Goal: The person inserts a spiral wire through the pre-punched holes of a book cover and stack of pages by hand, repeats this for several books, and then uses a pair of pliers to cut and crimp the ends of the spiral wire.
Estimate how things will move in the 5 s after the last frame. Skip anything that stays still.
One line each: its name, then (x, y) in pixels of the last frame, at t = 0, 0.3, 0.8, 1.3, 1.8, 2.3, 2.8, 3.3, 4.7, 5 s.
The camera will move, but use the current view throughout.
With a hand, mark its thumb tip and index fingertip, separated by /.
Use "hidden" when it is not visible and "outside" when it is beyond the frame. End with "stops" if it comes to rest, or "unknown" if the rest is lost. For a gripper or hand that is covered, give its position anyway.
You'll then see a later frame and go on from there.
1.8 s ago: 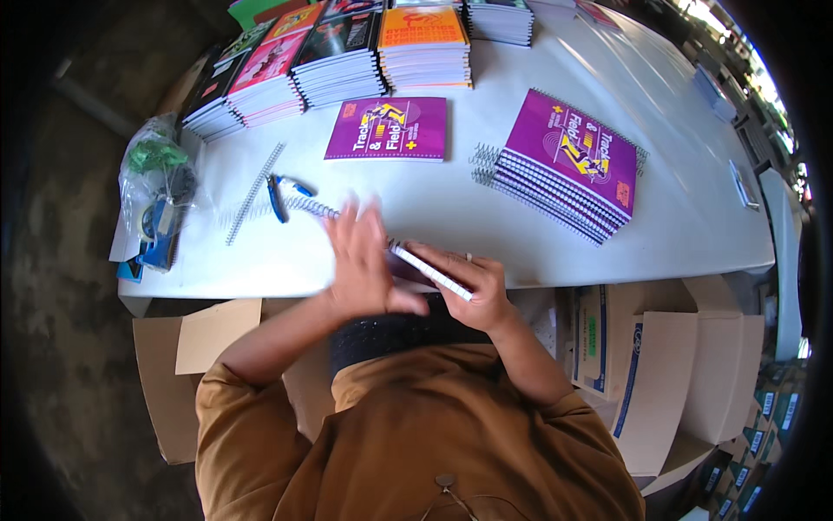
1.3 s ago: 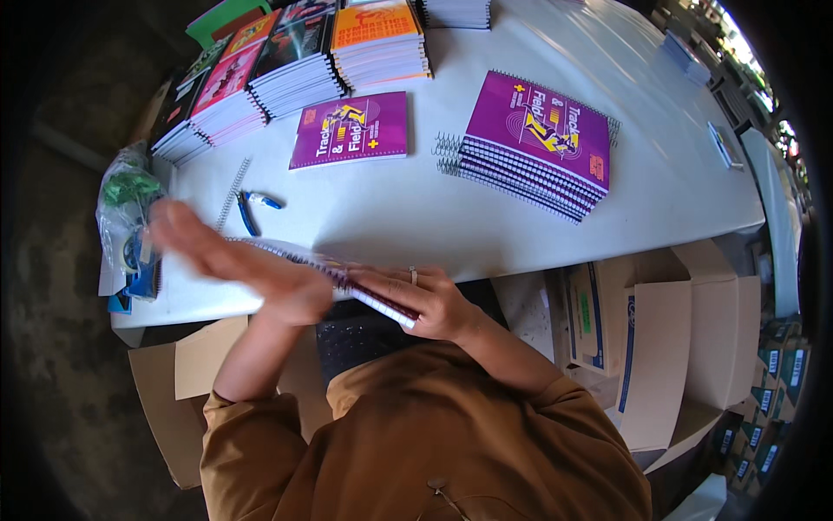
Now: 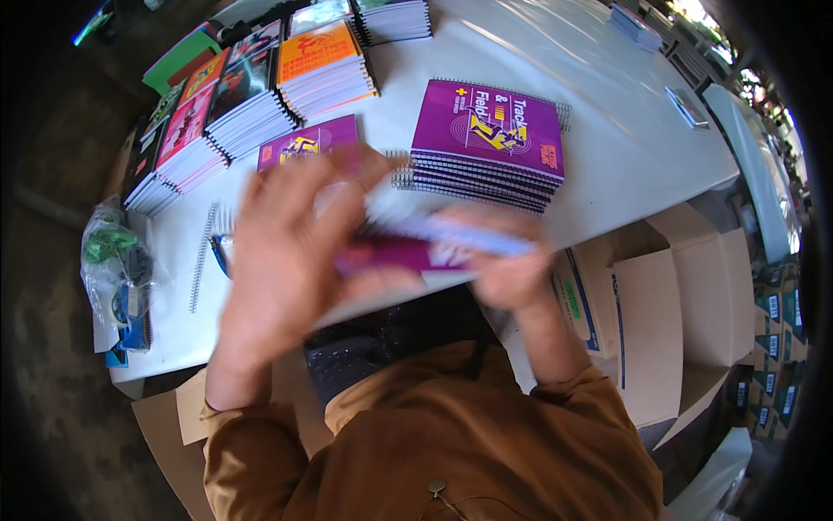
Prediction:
purple Track & Field notebook: (416, 245) (492, 118) stops
purple Track & Field notebook: (310, 143) (310, 143) (293, 175) (333, 270) (334, 276) (334, 272) (332, 281) (333, 280) (330, 318) (335, 310)
spiral binding wire: (391, 224) (488, 156) stops
spiral binding wire: (202, 257) (202, 257) (202, 257) (196, 265) (224, 297) (223, 296) (226, 315) (230, 273) (236, 301) (259, 285)
left hand: (393, 228)/(387, 192) (461, 157)/(452, 131) (311, 219)/(319, 196) (216, 248)/(202, 227) (239, 288)/(253, 239) (232, 271)/(247, 284) (225, 256)/(243, 281) (251, 275)/(243, 245) (355, 360)/(285, 308) (349, 359)/(277, 305)
right hand: (449, 244)/(447, 219) (546, 170)/(545, 147) (430, 243)/(434, 188) (396, 262)/(386, 239) (402, 267)/(391, 249) (398, 260)/(389, 241) (403, 272)/(383, 258) (394, 272)/(376, 257) (372, 315)/(356, 297) (377, 306)/(362, 286)

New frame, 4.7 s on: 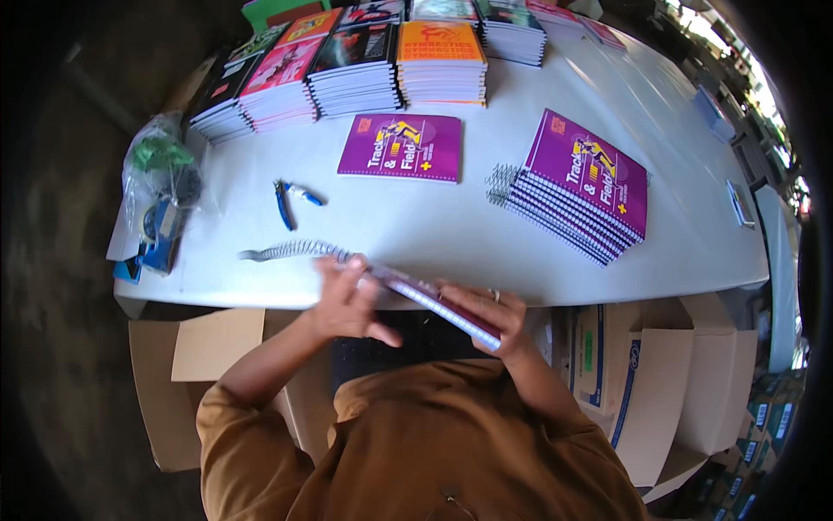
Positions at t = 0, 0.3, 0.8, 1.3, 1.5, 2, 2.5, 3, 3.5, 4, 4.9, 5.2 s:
purple Track & Field notebook: (423, 297) (429, 291) (412, 302) (414, 288) (417, 272) (412, 263) (458, 281) (577, 90) (596, 161) (590, 163) stops
purple Track & Field notebook: (401, 146) (401, 146) (401, 146) (401, 146) (401, 146) (401, 146) (401, 146) (401, 146) (401, 146) (401, 146) (373, 148) (401, 259)
spiral binding wire: (312, 249) (347, 240) (311, 241) (338, 246) (373, 239) (382, 230) (362, 226) (640, 88) (621, 135) (609, 135) (597, 129) (597, 129)
left hand: (403, 345)/(366, 272) (401, 342)/(361, 267) (418, 335)/(362, 259) (431, 350)/(409, 267) (439, 366)/(436, 301) (478, 345)/(467, 267) (466, 288)/(480, 271) (545, 154)/(531, 120) (536, 134)/(526, 131) (507, 126)/(503, 158) (387, 171)/(389, 161) (355, 245)/(360, 237)
right hand: (447, 306)/(444, 285) (454, 299)/(452, 275) (444, 306)/(437, 284) (439, 303)/(436, 279) (439, 298)/(439, 269) (433, 297)/(429, 264) (437, 285)/(437, 264) (654, 224)/(673, 210) (635, 217)/(641, 204) (635, 214)/(635, 211) (466, 223)/(476, 190) (446, 293)/(435, 266)

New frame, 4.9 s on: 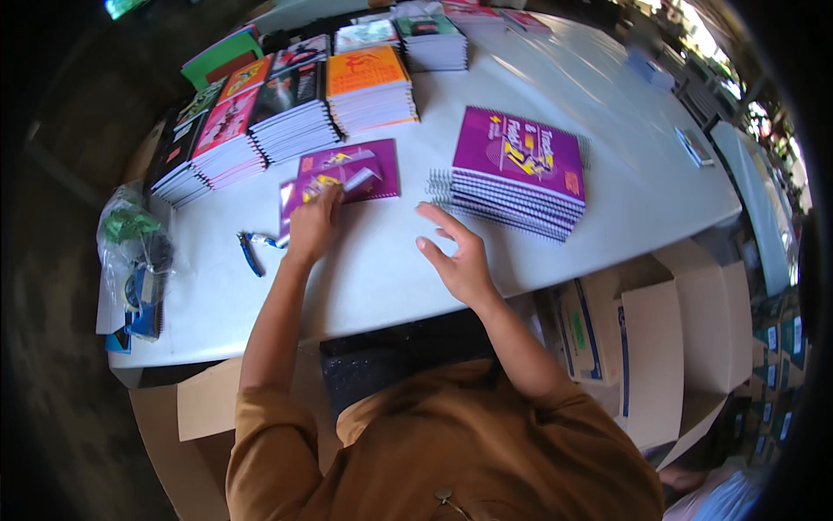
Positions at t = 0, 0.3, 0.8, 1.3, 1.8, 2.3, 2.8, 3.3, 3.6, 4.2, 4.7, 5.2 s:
purple Track & Field notebook: (325, 189) (366, 286) (370, 280) (369, 278) (379, 271) (383, 274) (383, 274) (385, 285) (389, 280) (384, 293) (364, 315) (370, 318)
spiral binding wire: hidden hidden hidden (212, 259) (235, 279) (323, 287) (281, 268) (265, 281) (246, 273) (297, 270) (265, 293) (277, 290)
spiral binding wire: hidden hidden hidden (215, 228) (224, 251) (231, 252) stops
left hand: (343, 208)/(344, 198) (324, 282)/(327, 274) (173, 301)/(169, 303) (214, 257)/(211, 265) (228, 254)/(241, 245) (315, 287)/(308, 248) (294, 257)/(293, 265) (300, 282)/(297, 250) (298, 268)/(291, 254) (354, 334)/(296, 280) (358, 333)/(276, 275) (345, 357)/(275, 301)
right hand: (420, 242)/(424, 209) (415, 310)/(400, 288) (445, 266)/(442, 248) (441, 266)/(435, 244) (449, 267)/(444, 243) (440, 268)/(436, 243) (440, 270)/(430, 251) (439, 280)/(428, 262) (438, 283)/(426, 265) (421, 303)/(402, 283) (409, 317)/(399, 297) (410, 318)/(402, 298)

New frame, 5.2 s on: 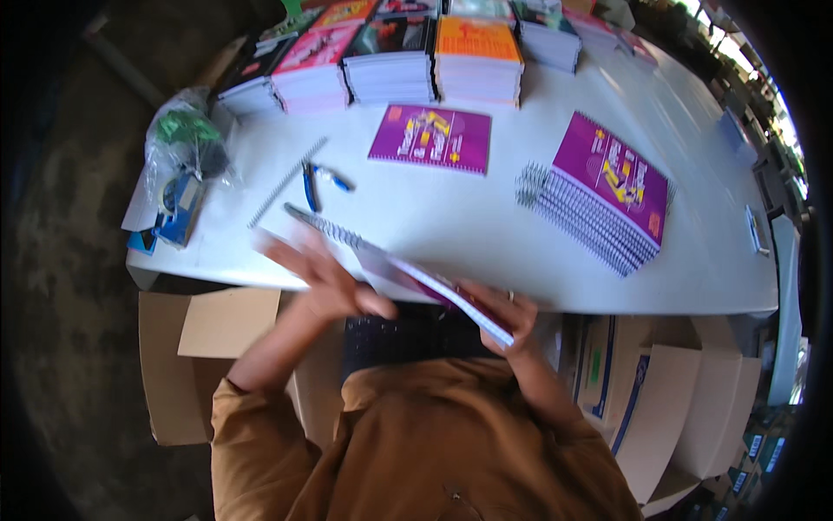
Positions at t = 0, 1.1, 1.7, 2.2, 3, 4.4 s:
purple Track & Field notebook: (432, 289) (442, 295) (451, 277) (420, 280) (418, 266) (579, 280)
spiral binding wire: (336, 232) (315, 231) (346, 216) (335, 232) (382, 240) (547, 248)
left hand: (386, 319)/(333, 243) (421, 310)/(361, 233) (427, 309)/(395, 225) (439, 323)/(417, 277) (452, 368)/(448, 307) (512, 249)/(517, 217)
right hand: (466, 300)/(467, 277) (458, 298)/(456, 276) (462, 278)/(449, 256) (454, 284)/(438, 264) (428, 291)/(425, 258) (530, 271)/(536, 245)

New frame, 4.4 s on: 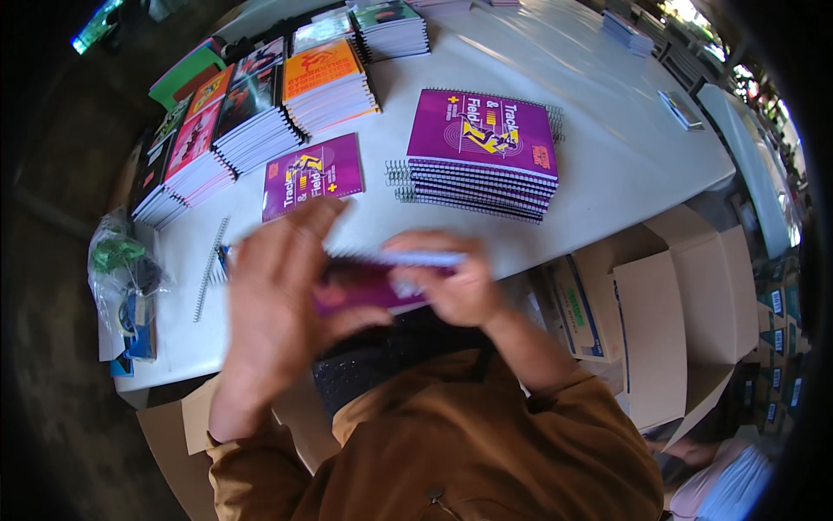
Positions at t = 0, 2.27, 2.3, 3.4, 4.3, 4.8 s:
purple Track & Field notebook: (371, 280) (483, 131) (484, 131) (473, 132) stops
purple Track & Field notebook: (312, 176) (312, 176) (312, 176) (339, 200) (356, 260) (354, 250)
spiral binding wire: (351, 258) (486, 173) (488, 174) (482, 169) stops
spiral binding wire: (210, 268) (210, 268) (210, 268) (210, 268) (210, 268) (202, 249)
left hand: (358, 264)/(341, 235) (421, 132)/(440, 136) (421, 133)/(439, 136) (323, 178)/(306, 162) (301, 278)/(302, 258) (207, 234)/(207, 236)
right hand: (399, 271)/(387, 247) (594, 167)/(554, 149) (595, 167)/(555, 149) (437, 290)/(467, 228) (380, 254)/(371, 231) (387, 247)/(377, 226)

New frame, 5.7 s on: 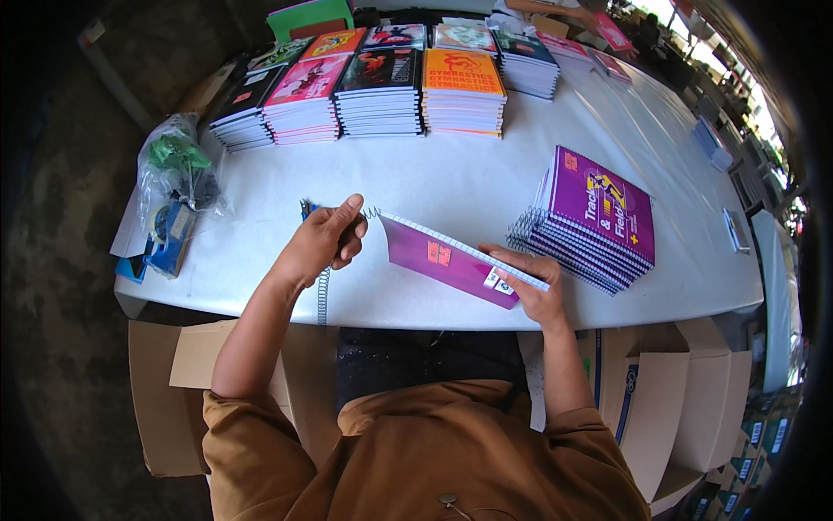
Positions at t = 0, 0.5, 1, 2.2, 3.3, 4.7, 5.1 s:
purple Track & Field notebook: (456, 262) (457, 267) (449, 270) (433, 304) (440, 301) (436, 303) (445, 314)
spiral binding wire: (331, 254) (314, 221) (326, 220) (307, 249) (304, 255) (316, 249) (355, 262)
left hand: (359, 194)/(358, 236) (370, 236)/(367, 224) (366, 235)/(368, 217) (407, 346)/(366, 276) (391, 244)/(374, 258) (403, 286)/(327, 182) (419, 341)/(376, 265)
right hand: (498, 275)/(490, 252) (494, 273)/(487, 255) (486, 285)/(476, 263) (455, 316)/(449, 296) (456, 306)/(448, 287) (462, 303)/(454, 279) (447, 316)/(436, 299)

